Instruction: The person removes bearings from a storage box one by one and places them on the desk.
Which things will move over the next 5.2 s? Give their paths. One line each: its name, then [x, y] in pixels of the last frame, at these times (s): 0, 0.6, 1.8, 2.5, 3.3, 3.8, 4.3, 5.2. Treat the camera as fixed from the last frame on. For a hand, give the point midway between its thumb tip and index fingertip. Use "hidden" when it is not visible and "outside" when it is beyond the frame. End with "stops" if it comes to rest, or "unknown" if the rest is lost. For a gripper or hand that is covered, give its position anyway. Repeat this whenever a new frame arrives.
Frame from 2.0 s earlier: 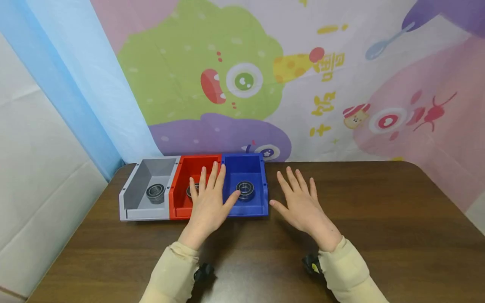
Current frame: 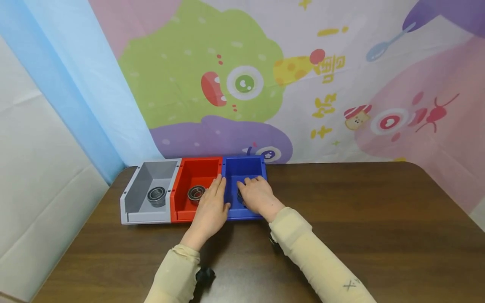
metal ball bearing: [243, 194] [244, 193] [243, 187] [244, 196] [258, 207] [272, 211] [282, 220] [286, 230]
right hand: [238, 191] [238, 191] [236, 186] [236, 194] [248, 203] [261, 209] [274, 219] [280, 229]

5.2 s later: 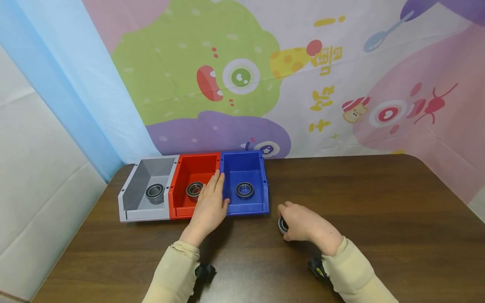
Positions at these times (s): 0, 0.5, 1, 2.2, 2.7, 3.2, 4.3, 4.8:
right hand: [279, 224] [279, 227] [278, 229] [279, 229] [281, 228] [276, 227] [239, 192] [236, 195]

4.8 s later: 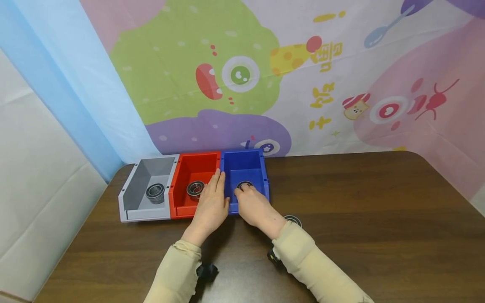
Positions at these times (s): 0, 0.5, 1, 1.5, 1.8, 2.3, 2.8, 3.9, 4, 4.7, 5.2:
metal ball bearing: [246, 188] [244, 188] [243, 189] [242, 189] [241, 190] [241, 189] [241, 189] hidden hidden hidden [250, 216]
right hand: [236, 194] [235, 192] [235, 192] [235, 190] [235, 191] [235, 191] [235, 192] [236, 193] [236, 194] [239, 201] [244, 214]

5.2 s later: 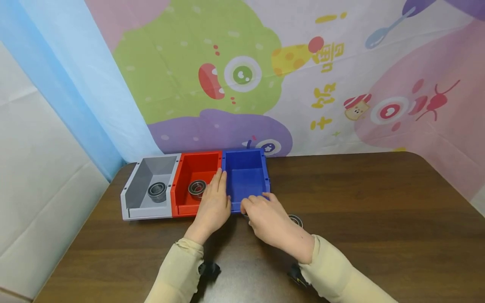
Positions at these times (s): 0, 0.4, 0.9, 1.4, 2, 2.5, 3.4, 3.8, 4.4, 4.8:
metal ball bearing: [251, 215] [254, 230] [257, 239] [263, 241] hidden hidden [268, 239] stops
right hand: [245, 213] [248, 225] [254, 233] [261, 237] [266, 242] [264, 241] [244, 202] [246, 206] stops

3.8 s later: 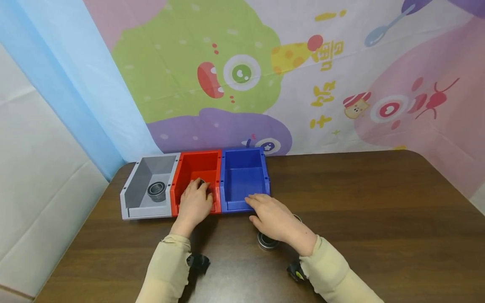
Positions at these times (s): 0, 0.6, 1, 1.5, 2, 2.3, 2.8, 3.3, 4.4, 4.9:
metal ball bearing: [197, 186] [199, 186] [200, 185] [200, 185] [201, 186] [201, 187] [199, 189] [213, 209] [241, 238] [243, 238]
left hand: [210, 186] [208, 183] [206, 183] [207, 184] [206, 184] [206, 185] [204, 187] [218, 207] [245, 239] [246, 239]

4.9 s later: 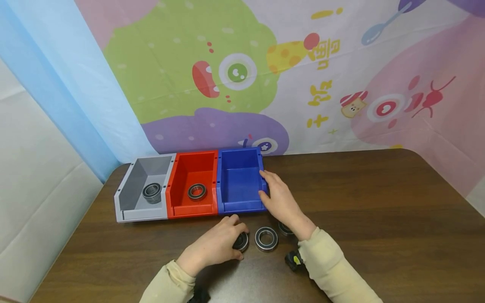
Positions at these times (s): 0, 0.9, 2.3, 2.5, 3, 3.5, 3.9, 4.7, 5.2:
left hand: [243, 241] [244, 239] [206, 182] [202, 180] [205, 185] stops

